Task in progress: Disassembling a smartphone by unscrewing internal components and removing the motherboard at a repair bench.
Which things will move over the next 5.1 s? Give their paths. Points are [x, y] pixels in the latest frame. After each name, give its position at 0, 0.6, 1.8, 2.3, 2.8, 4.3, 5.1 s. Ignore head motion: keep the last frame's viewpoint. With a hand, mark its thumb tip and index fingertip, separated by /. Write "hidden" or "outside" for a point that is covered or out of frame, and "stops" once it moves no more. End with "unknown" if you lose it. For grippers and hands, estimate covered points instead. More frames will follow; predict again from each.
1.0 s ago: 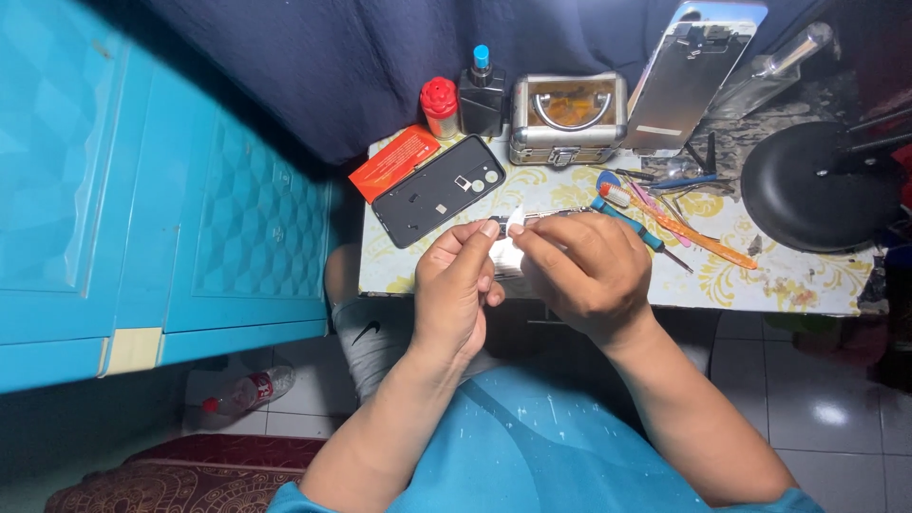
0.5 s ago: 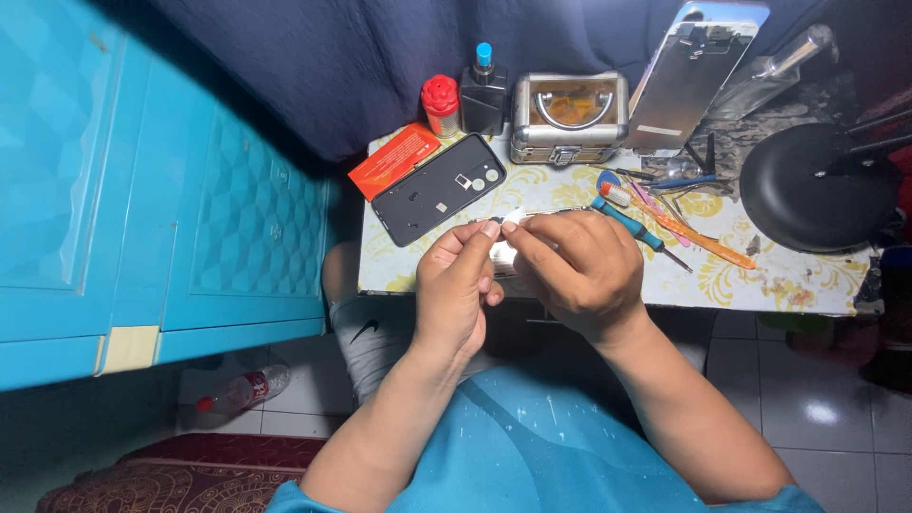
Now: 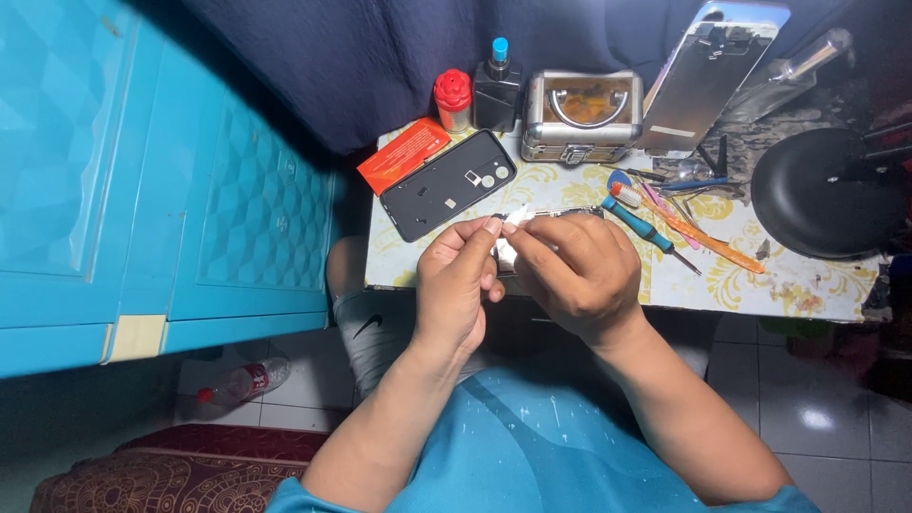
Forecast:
white tissue wipe: [517, 218] [516, 218] [507, 225] [526, 233] [545, 224] [514, 301] hidden
opened smartphone with exposed internals: [510, 252] [510, 252] [510, 252] [510, 252] [510, 252] [510, 252] [459, 254]
tiny dark phone component: [502, 221] [502, 221] [496, 226] [470, 186] hidden [460, 163] [460, 163]
left hand: [496, 224]/[499, 230] [495, 223]/[498, 228] [493, 229]/[495, 235] [467, 193]/[464, 187] [454, 157]/[451, 160] [498, 253]/[491, 248] [498, 276]/[461, 223]
right hand: [520, 238]/[512, 234] [523, 237]/[511, 234] [508, 258]/[502, 238] [541, 239]/[531, 230] [558, 229]/[555, 215] [512, 274]/[497, 241] [483, 221]/[479, 225]

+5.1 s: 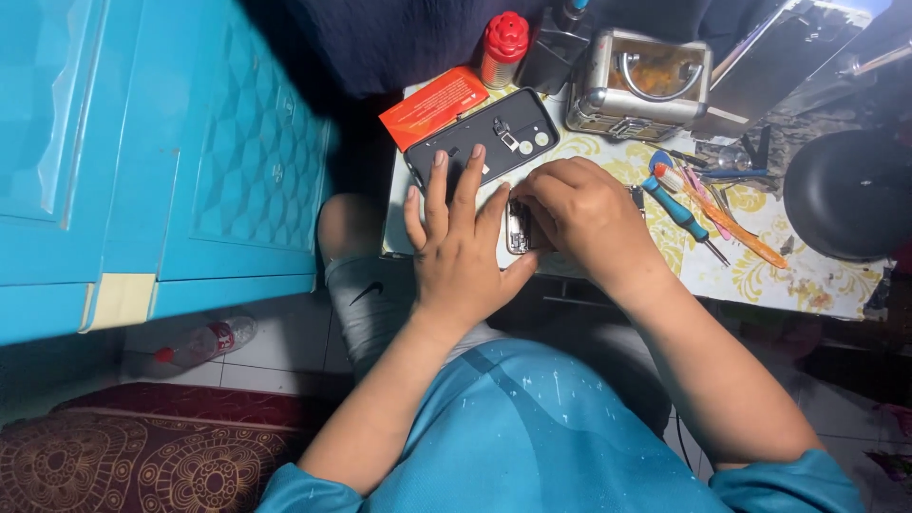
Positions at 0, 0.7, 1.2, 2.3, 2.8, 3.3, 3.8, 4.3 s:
opened smartphone with exposed internals: [522, 228] [525, 225] [526, 223] [530, 222] [529, 221] [537, 226] [565, 224] [584, 210]
left hand: [536, 252]/[506, 192] [532, 253]/[514, 193] [534, 251]/[510, 197] [538, 257]/[515, 189] [539, 253]/[521, 189] [545, 256]/[522, 191] [561, 251]/[530, 196] [544, 194]/[545, 150]
right hand: [529, 192]/[524, 196] [521, 211]/[536, 197] [533, 200]/[525, 191] [537, 193]/[541, 194] [540, 211]/[537, 191] [549, 213]/[546, 200] [546, 253]/[549, 191] [552, 240]/[571, 167]

